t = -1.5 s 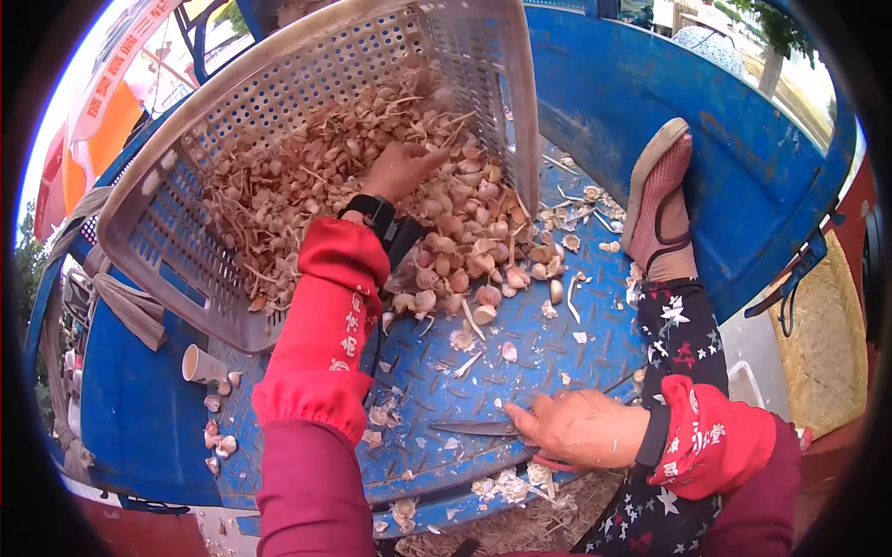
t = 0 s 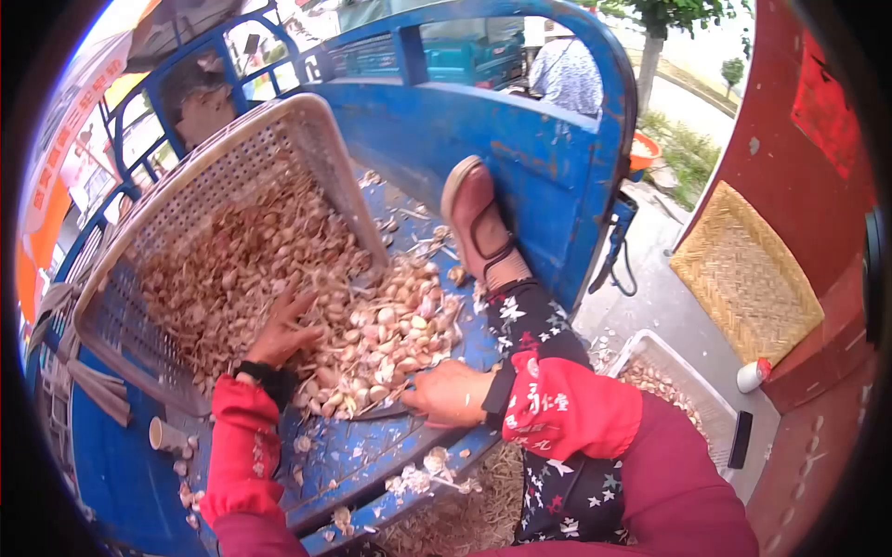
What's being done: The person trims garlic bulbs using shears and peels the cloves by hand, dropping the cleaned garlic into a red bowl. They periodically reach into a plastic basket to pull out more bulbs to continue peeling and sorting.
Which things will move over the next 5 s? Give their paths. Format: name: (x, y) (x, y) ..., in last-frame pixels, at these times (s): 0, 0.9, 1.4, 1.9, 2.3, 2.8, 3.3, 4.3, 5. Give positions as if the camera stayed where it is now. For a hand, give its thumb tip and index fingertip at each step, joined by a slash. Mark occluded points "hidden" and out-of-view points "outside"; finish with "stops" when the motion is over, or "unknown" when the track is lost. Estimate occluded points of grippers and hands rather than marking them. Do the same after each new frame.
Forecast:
red-handled shears: (397, 408) (401, 413) (408, 417) (476, 351) (436, 266) (443, 282) (450, 296) stops
heap of unpeeled garlic: (374, 331) (386, 346) (370, 358) (375, 357) (362, 378) (343, 402) (321, 418) (284, 426) (284, 426)
pale peeled garlic clove: hidden hidden hidden hidden hidden hidden hidden (251, 552) (254, 530)
left hand: (309, 328)/(306, 297) (376, 322)/(376, 296) (340, 352)/(328, 318) (354, 383)/(350, 330) (329, 404)/(307, 363) (311, 414)/(299, 368) (269, 456)/(253, 432) outside/(202, 548) (251, 530)/(242, 513)
right hand: (432, 421)/(421, 401) (424, 417)/(414, 398) (434, 416)/(421, 397) (505, 366)/(500, 342) (454, 287)/(457, 268) (411, 349)/(408, 334) (355, 401)/(346, 388) (258, 551)/(253, 547) (263, 480)/(257, 471)

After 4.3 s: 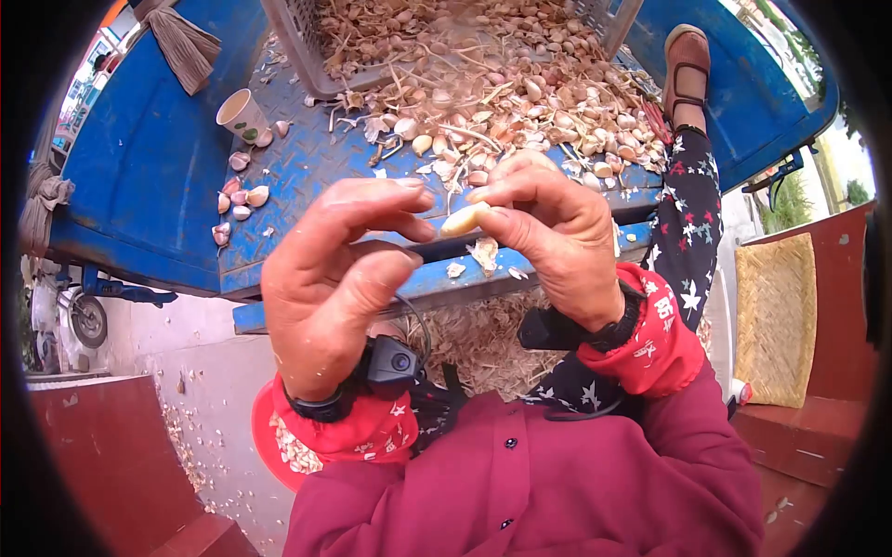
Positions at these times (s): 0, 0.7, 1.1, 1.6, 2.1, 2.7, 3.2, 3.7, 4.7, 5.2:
pale peeled garlic clove: (463, 219) (403, 215) (402, 199) (445, 285) (555, 499) hidden hidden hidden hidden hidden
pale peeled garlic clove: hidden (416, 145) (398, 125) (432, 193) (485, 217) (413, 208) (366, 205) hidden hidden hidden
pinkish garlic clove: hidden hidden hidden hidden hidden hidden hidden (402, 169) (421, 187) (421, 210)
left hand: (392, 248)/(383, 173) (403, 212)/(394, 185) (398, 209)/(389, 195) outside (504, 442)/(486, 428) (397, 178)/(408, 177) (356, 174)/(364, 166) (383, 169)/(395, 156) (408, 180)/(417, 184) (400, 167)/(431, 166)
right hand: (489, 216)/(482, 206) (438, 158)/(435, 145) (417, 147)/(414, 139) (452, 186)/(443, 184) (508, 215)/(496, 217) (421, 178)/(417, 167) (414, 106)/(409, 96) (409, 173)/(406, 167) (430, 205)/(437, 193) (451, 205)/(451, 197)

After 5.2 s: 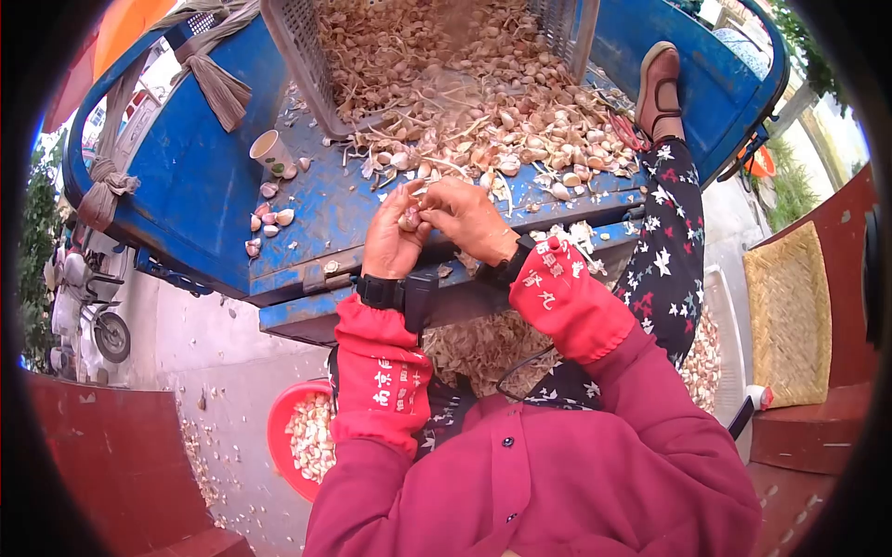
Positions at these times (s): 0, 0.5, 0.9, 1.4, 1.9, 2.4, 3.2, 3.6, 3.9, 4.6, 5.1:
left hand: (393, 187)/(418, 186) (295, 240)/(292, 227) (240, 320)/(234, 313) (252, 432)/(244, 425) (354, 247)/(356, 223) (407, 176)/(407, 171) (379, 169)/(386, 171) (394, 176)/(397, 170) (416, 175)/(413, 169) (402, 183)/(406, 180) (692, 317)/(695, 320)
right hand: (432, 213)/(431, 206) (456, 185)/(458, 181) (441, 133)/(436, 129) (452, 154)/(443, 148) (462, 146)/(456, 142) (473, 146)/(471, 140) (427, 157)/(420, 146) (419, 171)/(424, 171) (413, 162)/(427, 170) (469, 201)/(473, 195) (687, 411)/(680, 401)

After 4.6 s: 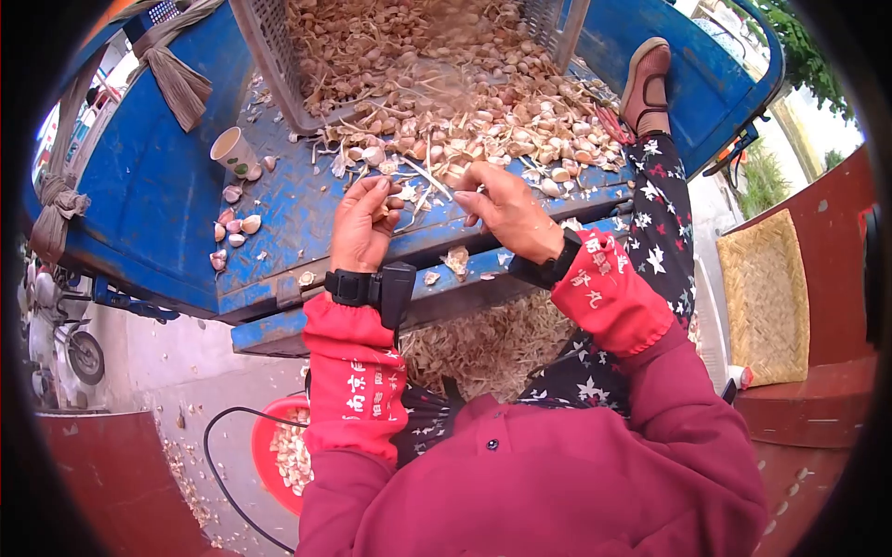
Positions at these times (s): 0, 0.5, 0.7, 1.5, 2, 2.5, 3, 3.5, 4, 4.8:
left hand: (382, 183)/(386, 180) (687, 315)/(690, 317) (684, 381)/(685, 383) (628, 279)/(627, 287) (499, 318)/(498, 318) (564, 321)/(565, 319) (778, 456)/(779, 455) (806, 449)/(799, 465) (780, 404)/(801, 385) (475, 252)/(481, 237)
right hand: (462, 203)/(465, 196) (714, 426)/(710, 419) (659, 435)/(647, 428) (733, 418)/(717, 406) (681, 330)/(671, 327) (679, 354)/(670, 348) (675, 374)/(665, 370) (676, 370)/(667, 368) (645, 382)/(635, 374) (558, 178)/(552, 167)

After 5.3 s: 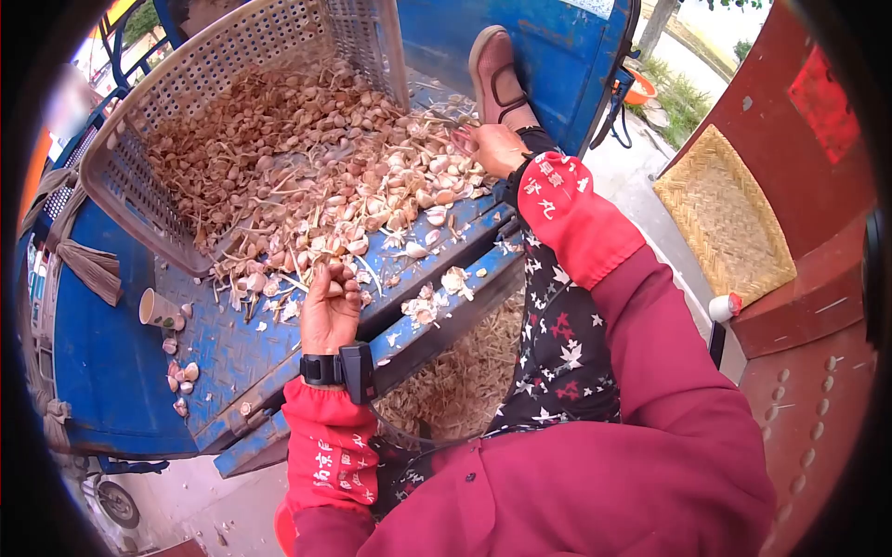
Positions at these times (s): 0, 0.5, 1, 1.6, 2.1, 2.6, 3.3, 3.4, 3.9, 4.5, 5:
left hand: (322, 268)/(340, 266) (350, 267)/(363, 265) (357, 268)/(367, 262) (379, 291)/(378, 273) outside outside (361, 297)/(364, 294) (342, 295)/(344, 292) (309, 291)/(316, 284) (324, 296)/(319, 278) (310, 291)/(320, 291)
right hand: (469, 157)/(473, 151) (461, 152)/(462, 148) (431, 173)/(435, 171) (414, 264)/(409, 262) (453, 189)/(450, 178) (429, 207)/(441, 207) (389, 307)/(389, 298) (381, 277)/(381, 269) (382, 210)/(377, 206) (348, 290)/(353, 299) (431, 187)/(435, 177)

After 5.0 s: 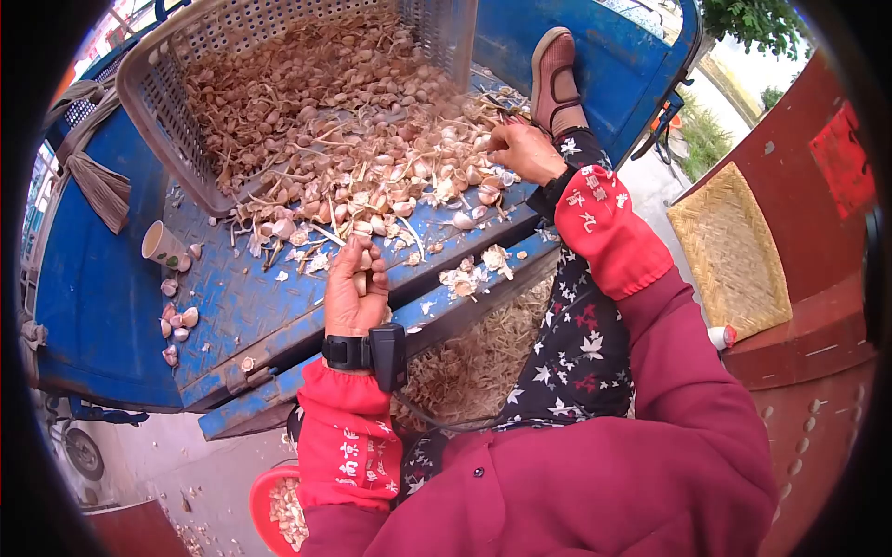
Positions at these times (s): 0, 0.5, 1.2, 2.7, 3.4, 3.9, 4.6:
garlic clove with loose skin: hidden hidden (438, 261) (463, 296) (445, 304) (340, 381) hidden
left hand: (352, 242)/(363, 243) (373, 242)/(380, 241) (435, 278)/(428, 258) (468, 320)/(457, 298) (425, 328)/(413, 312) (304, 377)/(327, 364) (196, 402)/(194, 394)
right hand: (488, 163)/(491, 155) (470, 177)/(467, 165) (456, 247)/(445, 261) (484, 291)/(462, 281) (456, 289)/(439, 308) (382, 387)/(375, 363) (318, 211)/(311, 199)

